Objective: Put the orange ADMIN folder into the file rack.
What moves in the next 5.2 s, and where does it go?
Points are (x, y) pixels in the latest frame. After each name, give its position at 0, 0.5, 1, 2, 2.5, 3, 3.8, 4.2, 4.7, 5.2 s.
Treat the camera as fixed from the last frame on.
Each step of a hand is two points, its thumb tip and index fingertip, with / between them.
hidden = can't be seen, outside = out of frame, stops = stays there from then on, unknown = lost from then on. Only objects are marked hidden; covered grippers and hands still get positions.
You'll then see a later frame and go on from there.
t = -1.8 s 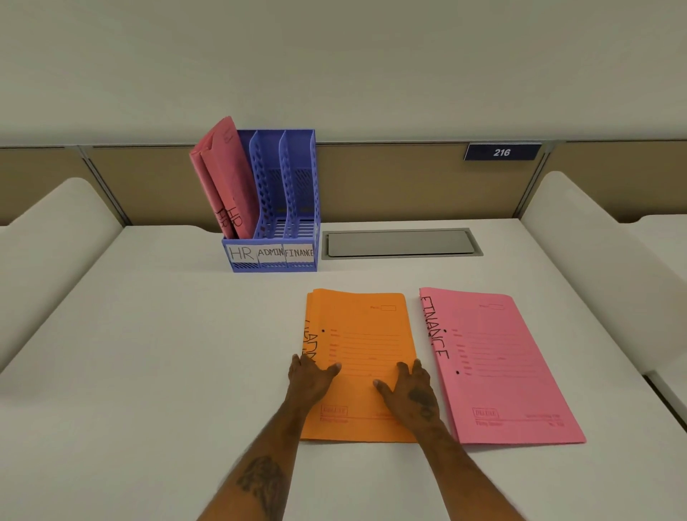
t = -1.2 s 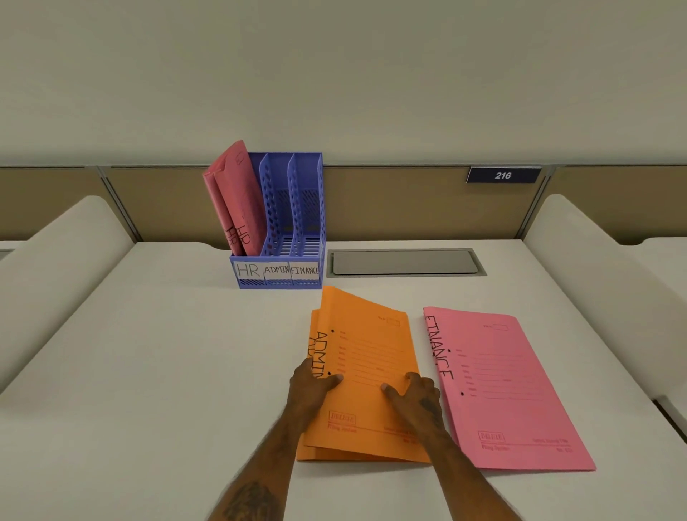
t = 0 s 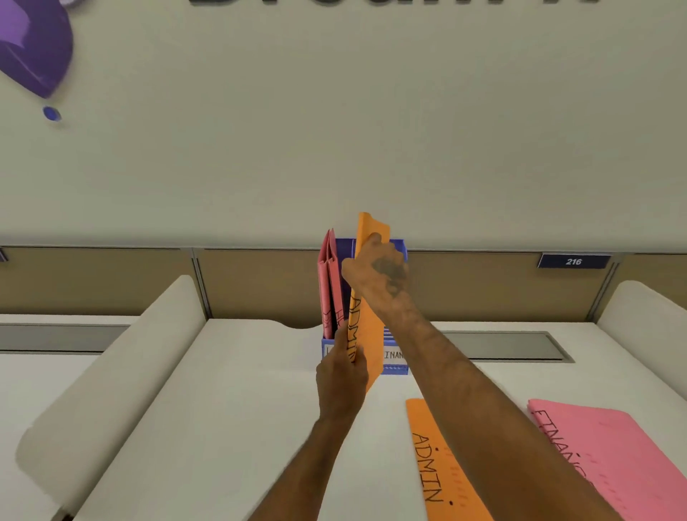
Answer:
orange ADMIN folder: (367, 306) (361, 282) (359, 259) (355, 278) (354, 284) stops
orange ADMIN folder: (442, 473) (442, 473) (442, 473) (442, 473) (442, 473) (442, 473) (442, 473) (442, 473) (442, 473) (451, 495)
left hand: (359, 343)/(341, 320) (345, 299)/(329, 269) (338, 295)/(332, 254) (333, 294)/(326, 257) (330, 296)/(327, 257) (323, 313)/(320, 266) (382, 371)/(365, 332) (436, 427)/(406, 381) (469, 480)/(431, 431) (456, 492)/(421, 489)
right hand: (354, 262)/(367, 264) (352, 221)/(369, 211) (354, 227)/(366, 210) (348, 271)/(357, 254) (343, 286)/(356, 264) (352, 301)/(372, 271) (418, 374)/(436, 347) (479, 432)/(489, 401) (512, 480)/(516, 447) (520, 477)/(536, 470)

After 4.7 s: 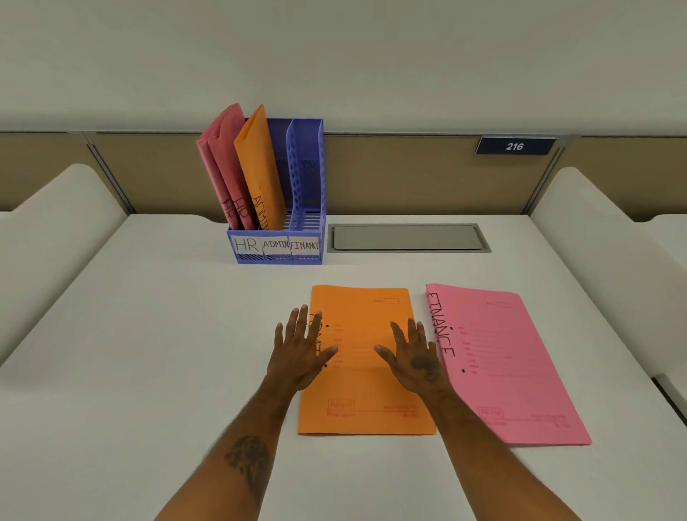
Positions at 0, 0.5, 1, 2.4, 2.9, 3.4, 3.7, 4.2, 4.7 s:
orange ADMIN folder: (364, 357) (363, 362) (366, 361) (305, 242) (278, 189) (271, 151) (277, 145) (272, 166) (272, 178)
left hand: (334, 347)/(314, 309) (332, 356)/(308, 355) (344, 348)/(321, 345) (289, 244)/(271, 220) (222, 167)/(205, 124) (247, 163)/(236, 120) (247, 165)/(239, 126) (242, 169)/(239, 130) (237, 170)/(236, 131)
right hand: (378, 346)/(396, 322) (392, 344)/(413, 339) (394, 333)/(413, 336) (282, 146)/(303, 114) (226, 70)/(249, 43) (229, 53)/(244, 40) (242, 68)/(258, 60) (241, 114)/(255, 106) (249, 142)/(264, 143)

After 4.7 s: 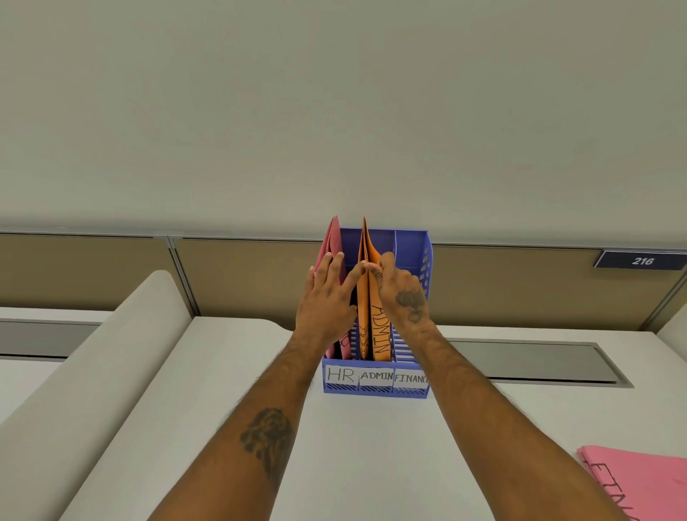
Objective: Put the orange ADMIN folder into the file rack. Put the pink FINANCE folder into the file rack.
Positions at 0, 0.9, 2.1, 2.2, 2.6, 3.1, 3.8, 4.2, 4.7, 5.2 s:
pink FINANCE folder: (644, 486) (644, 486) (644, 486) (644, 486) (644, 486) outside outside (622, 456) (472, 404) (438, 308)
left hand: (355, 301)/(360, 259) (343, 323)/(342, 265) (554, 501)/(509, 425) (596, 519)/(546, 442) outside/(617, 504) outside outside (670, 499)/(648, 477) (510, 452)/(501, 433) (404, 300)/(382, 252)
right hand: (373, 270)/(384, 268) (380, 294)/(397, 261) (603, 500)/(595, 434) outside/(634, 456) outside outside outside (663, 362)/(660, 320) (529, 302)/(543, 311) (470, 200)/(483, 200)

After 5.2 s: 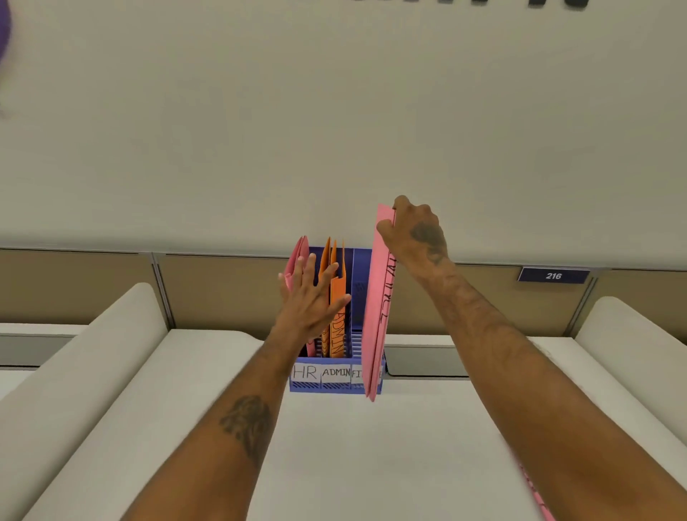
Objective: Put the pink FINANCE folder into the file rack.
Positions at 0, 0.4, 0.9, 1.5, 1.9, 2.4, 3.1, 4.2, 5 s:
pink FINANCE folder: (378, 303) (367, 270) (359, 293) (357, 303) stops
pink FINANCE folder: (539, 500) (539, 500) (539, 500) (539, 500) (539, 500) (539, 500) (539, 500) outside (547, 512)
left hand: (348, 294)/(333, 258) (341, 303)/(338, 262) (336, 306)/(335, 267) (329, 307)/(332, 267) (333, 313)/(325, 268) (353, 351)/(336, 308) (482, 469)/(443, 415) outside (547, 515)/(518, 490)
right hand: (389, 216)/(399, 217) (373, 219)/(379, 215) (360, 255)/(364, 250) (347, 273)/(355, 279) (352, 285)/(366, 270) (387, 360)/(398, 326) (526, 481)/(532, 442) outside (583, 488)/(592, 491)

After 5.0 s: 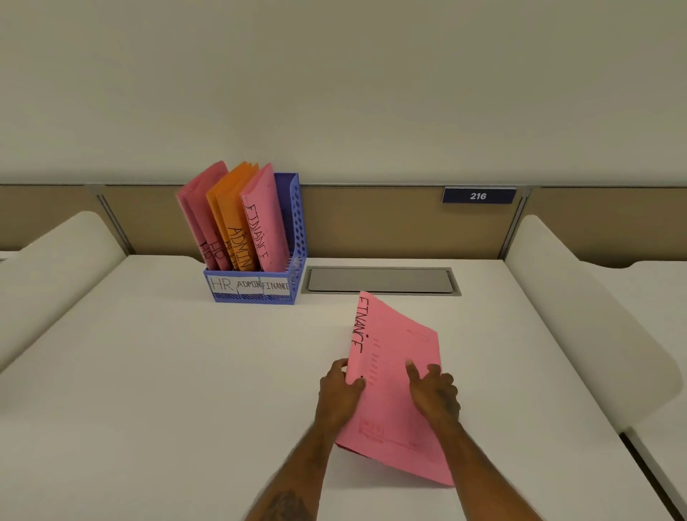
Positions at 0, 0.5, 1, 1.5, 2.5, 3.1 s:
pink FINANCE folder: (393, 385) (323, 302) (287, 286) (265, 203) (262, 208) (276, 219)
left hand: (363, 377)/(352, 362) (282, 321)/(275, 294) (239, 297)/(227, 269) (220, 214)/(208, 168) (222, 225)/(216, 183) (224, 225)/(216, 183)
right hand: (410, 363)/(431, 369) (274, 217)/(313, 205) (256, 173)/(268, 184) (221, 103)/(232, 110) (220, 152)/(234, 163) (241, 180)/(253, 191)

